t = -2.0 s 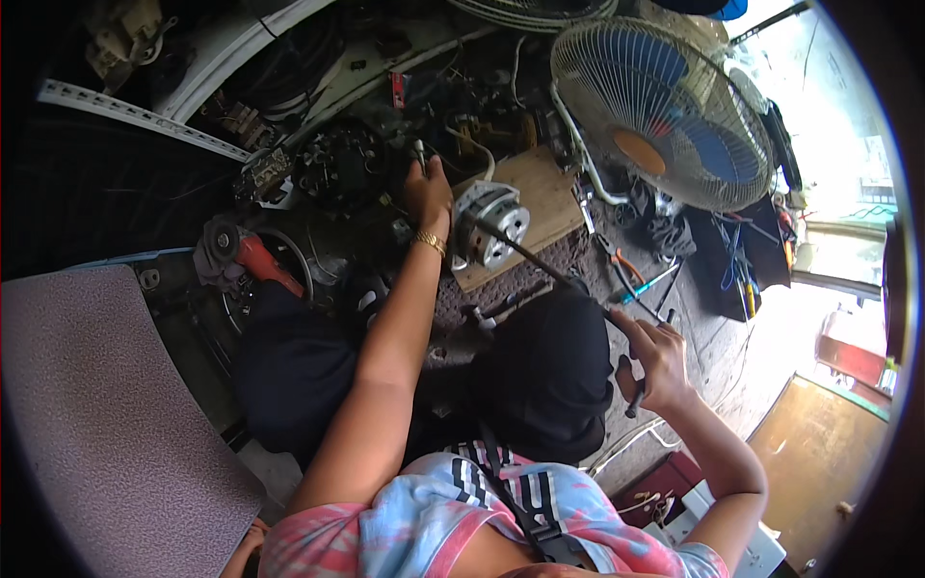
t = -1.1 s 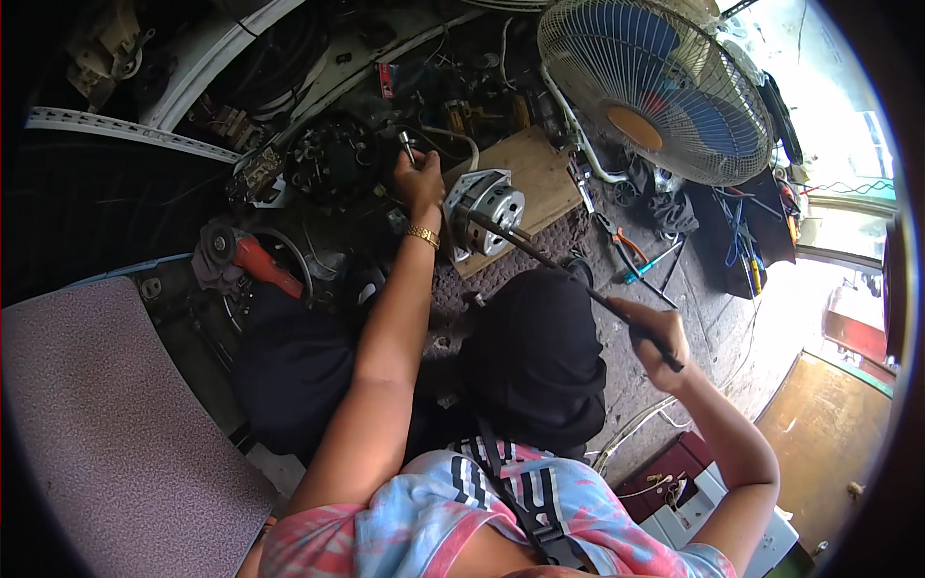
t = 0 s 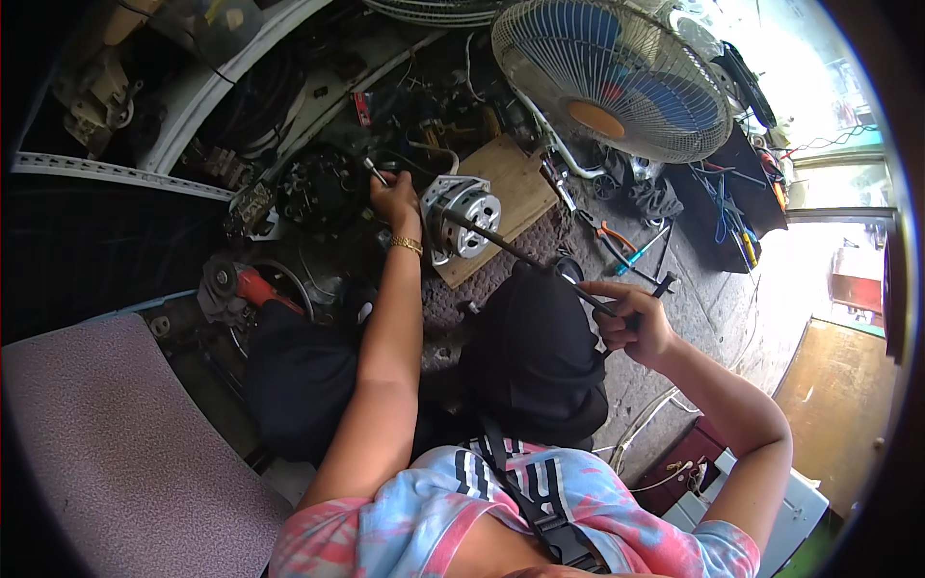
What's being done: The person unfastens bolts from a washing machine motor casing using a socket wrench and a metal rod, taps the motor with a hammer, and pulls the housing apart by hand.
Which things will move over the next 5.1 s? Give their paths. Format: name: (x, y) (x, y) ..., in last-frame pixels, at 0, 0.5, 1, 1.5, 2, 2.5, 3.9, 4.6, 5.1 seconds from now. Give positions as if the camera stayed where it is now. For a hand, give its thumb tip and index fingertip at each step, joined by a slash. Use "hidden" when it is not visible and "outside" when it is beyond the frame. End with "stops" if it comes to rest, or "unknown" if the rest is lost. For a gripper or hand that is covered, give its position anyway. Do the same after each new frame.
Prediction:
long black T-handle wrench: (536, 264) (531, 265) (603, 254) (614, 255) (596, 226) (606, 247) stops
Y-shaped socket wrench: (380, 176) (368, 177) (329, 213) (559, 219) (593, 239) (703, 216) (474, 248) (483, 228) (514, 229)
left hand: (403, 169)/(390, 176) (388, 166)/(381, 176) (344, 201)/(358, 208) (565, 213)/(567, 213) (608, 226)/(611, 231) (447, 220)/(403, 192) (473, 222)/(431, 198) (472, 218)/(434, 203) (468, 232)/(423, 196)
right hand: (622, 311)/(580, 287) (610, 291)/(578, 281) (620, 333)/(626, 298) (612, 303)/(621, 284) (613, 252)/(596, 245) (701, 234)/(690, 204) (459, 228)/(471, 224) (466, 214)/(474, 222) (484, 229)/(491, 231)

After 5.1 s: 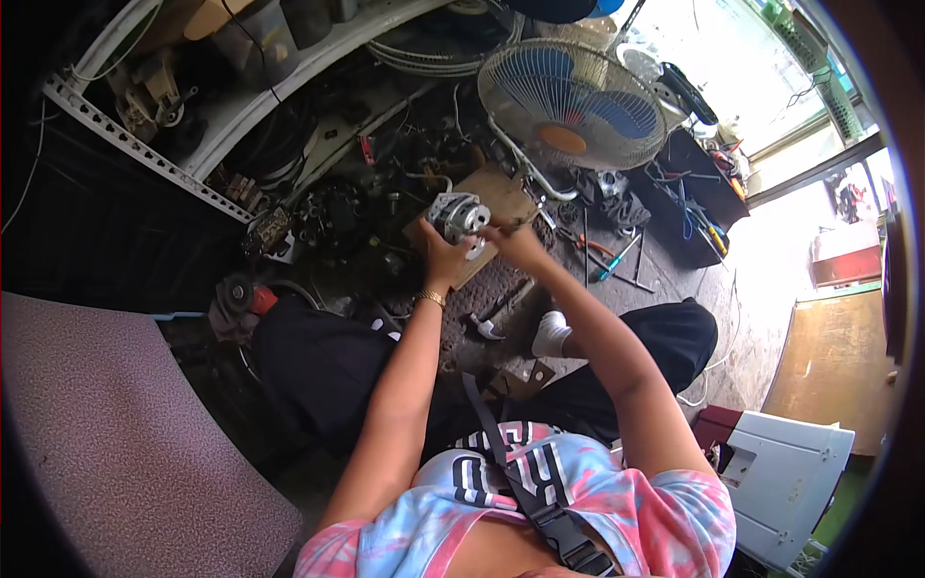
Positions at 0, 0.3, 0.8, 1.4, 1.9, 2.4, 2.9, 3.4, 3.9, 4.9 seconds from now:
washing machine motor: (460, 218) (465, 215) (502, 244) (487, 225) (475, 223) (477, 219) (485, 224) stops
long black T-handle wrench: (585, 249) (585, 249) (585, 249) (585, 249) (585, 262) (587, 244) (426, 188) (402, 230) (418, 228) (447, 228)
Y-shaped socket wrench: (509, 228) (561, 270) (541, 259) (581, 254) (593, 303) (590, 292) (504, 315) (603, 277) (598, 270) (552, 253)
left hand: (470, 235)/(431, 207) (472, 228)/(436, 199) (496, 273)/(495, 229) (480, 249)/(472, 203) (490, 246)/(458, 221) (497, 238)/(453, 219) (436, 232)/(450, 232) (377, 242)/(372, 237) (395, 239)/(392, 234) (408, 240)/(407, 234)
right hand: (484, 229)/(489, 233) (548, 268)/(558, 264) (527, 271)/(541, 252) (568, 254)/(568, 257) (587, 293)/(591, 295) (576, 284)/(573, 291) (487, 320)/(490, 295) (609, 247)/(599, 265) (606, 240)/(598, 258) (536, 245)/(554, 253)

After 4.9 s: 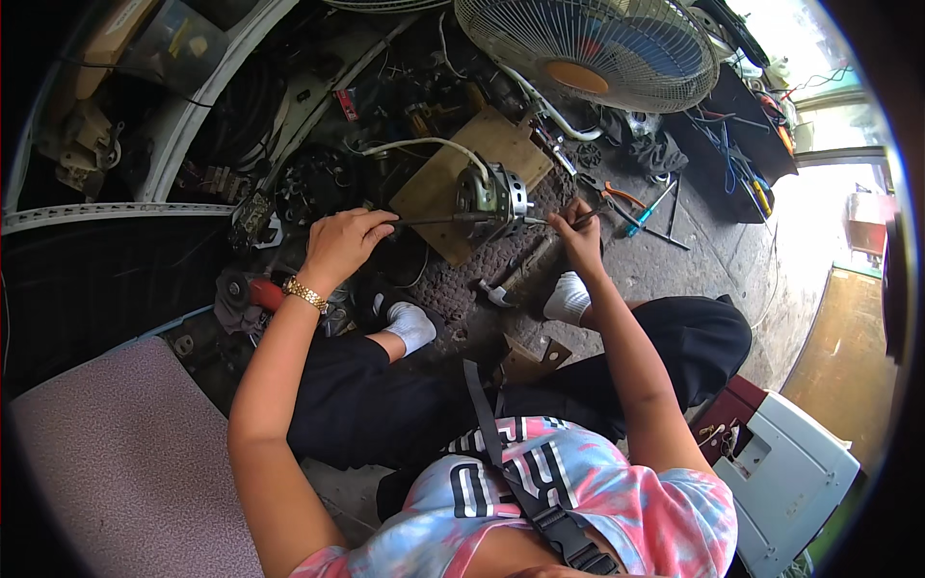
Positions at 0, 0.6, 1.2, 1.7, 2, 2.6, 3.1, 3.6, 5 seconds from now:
washing machine motor: (493, 199) (493, 199) (493, 199) (474, 193) (473, 194) (464, 201) (457, 196) (460, 198) (472, 196)
long black T-handle wrench: (428, 220) (431, 214) (415, 207) (430, 198) (429, 198) (421, 200) (366, 205) (374, 217) (381, 221)
Y-shaped socket wrench: (569, 223) (557, 217) (530, 211) (534, 211) (535, 230) (528, 231) (510, 219) (508, 215) (539, 201)
left hand: (390, 229)/(390, 219) (386, 225)/(384, 216) (377, 205)/(375, 205) (411, 179)/(398, 200) (408, 172)/(395, 194) (407, 175)/(397, 169) (282, 156)/(271, 182) (309, 214)/(312, 222) (302, 202)/(302, 214)
right hand: (550, 213)/(572, 223) (530, 212)/(556, 219) (502, 211)/(518, 206) (507, 197)/(518, 213) (501, 209)/(516, 229) (497, 210)/(509, 232) (486, 202)/(496, 218) (481, 206)/(497, 206) (528, 201)/(533, 185)

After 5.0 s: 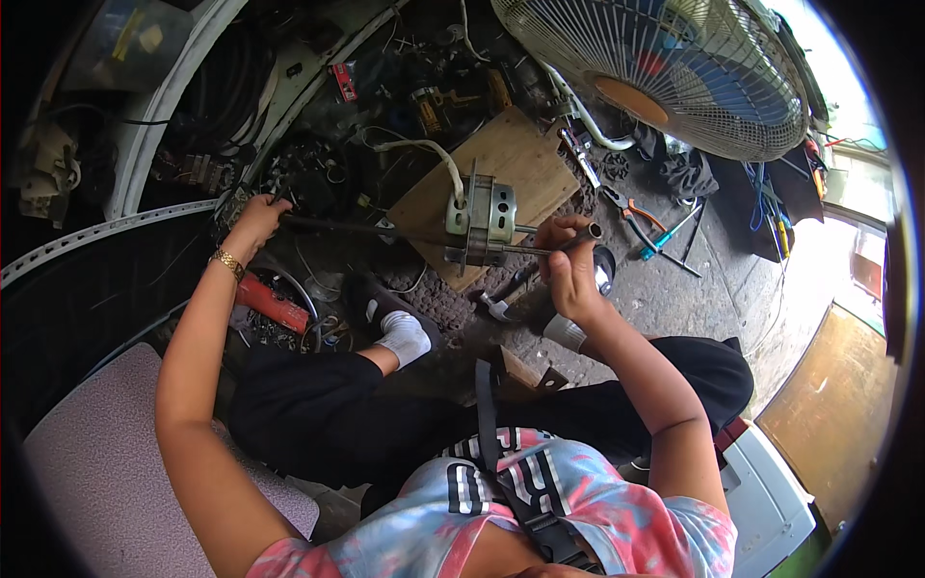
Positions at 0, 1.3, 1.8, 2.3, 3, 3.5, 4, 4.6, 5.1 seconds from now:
washing machine motor: (480, 220) (477, 230) (476, 231) (473, 235) (543, 351) (543, 351) (543, 351) (522, 355) (464, 423)
long black T-handle wrench: (373, 230) (374, 229) (375, 224) (372, 223) (299, 264) (644, 329) (689, 243) (639, 263) (639, 263)
Y-shaped socket wrench: (561, 249) (549, 264) (549, 266) (555, 262) (617, 309) (634, 319) (690, 240) (680, 245) (680, 245)
left hand: (284, 204)/(284, 215) (277, 197)/(278, 194) (276, 189)/(274, 189) (276, 191)/(274, 192) (193, 278)/(196, 265) (631, 408)/(668, 403) outside (505, 489)/(522, 521) (475, 241)/(426, 213)
right hand: (548, 250)/(555, 225) (530, 253)/(564, 246) (530, 251)/(568, 241) (529, 244)/(564, 226) (609, 270)/(601, 256) (645, 281)/(617, 285) (670, 228)/(681, 232) (523, 228)/(526, 215) (494, 232)/(510, 229)

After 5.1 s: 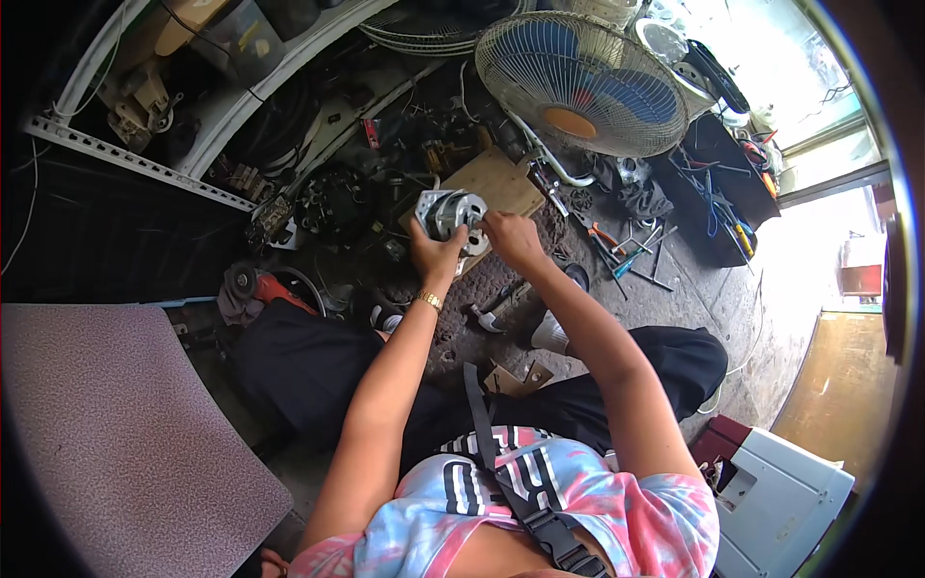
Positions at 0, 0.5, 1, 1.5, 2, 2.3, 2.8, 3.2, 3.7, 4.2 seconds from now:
washing machine motor: (452, 220) (396, 282) (365, 261) (377, 284) (379, 285) (379, 313) (385, 348) (399, 336) (404, 317) (382, 312)
claw hammer: (497, 308) (497, 308) (504, 310) (508, 319) (496, 318) (538, 209) (442, 240) (522, 205) (533, 263) (499, 315)
left hand: (468, 229)/(432, 211) (388, 281)/(392, 260) (385, 291)/(385, 260) (390, 296)/(391, 266) (386, 296)/(386, 269) (422, 290)/(408, 267) (435, 300)/(419, 275) (421, 306)/(412, 280) (408, 293)/(399, 273) (404, 284)/(382, 270)
right hand: (482, 228)/(495, 228) (503, 293)/(501, 288) (514, 310)/(508, 290) (506, 316)/(502, 306) (506, 314)/(503, 303) (542, 230)/(543, 229) (458, 257)/(477, 250) (515, 224)/(527, 222) (522, 273)/(536, 279) (496, 326)/(494, 318)

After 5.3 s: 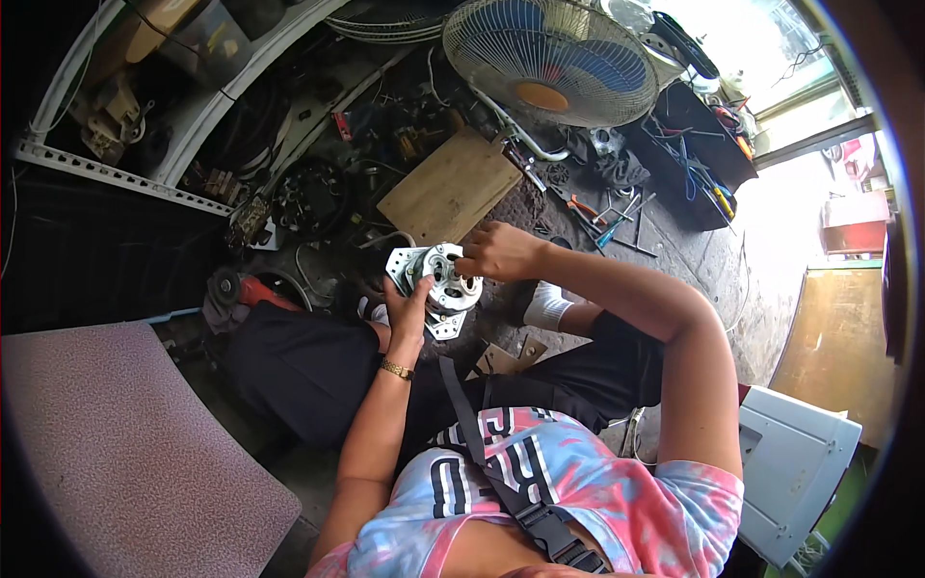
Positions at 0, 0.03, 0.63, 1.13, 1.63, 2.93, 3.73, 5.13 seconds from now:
washing machine motor: (438, 285) (440, 286) (454, 297) (523, 286) (504, 239) (527, 204) (522, 217) (448, 300)
wooden board: (449, 188) (449, 188) (449, 188) (449, 188) (442, 201) (418, 195) stops
left hand: (428, 278)/(405, 260) (430, 278)/(408, 259) (412, 282)/(456, 284) (487, 276)/(511, 323) (413, 190)/(388, 187) (522, 216)/(503, 202) (510, 227)/(494, 218) (418, 276)/(446, 265)
right hand: (471, 269)/(471, 260) (473, 273)/(476, 263) (508, 335)/(474, 293) (546, 296)/(537, 247) (523, 234)/(517, 230) (538, 196)/(536, 186) (534, 207)/(532, 197) (581, 205)/(579, 211)

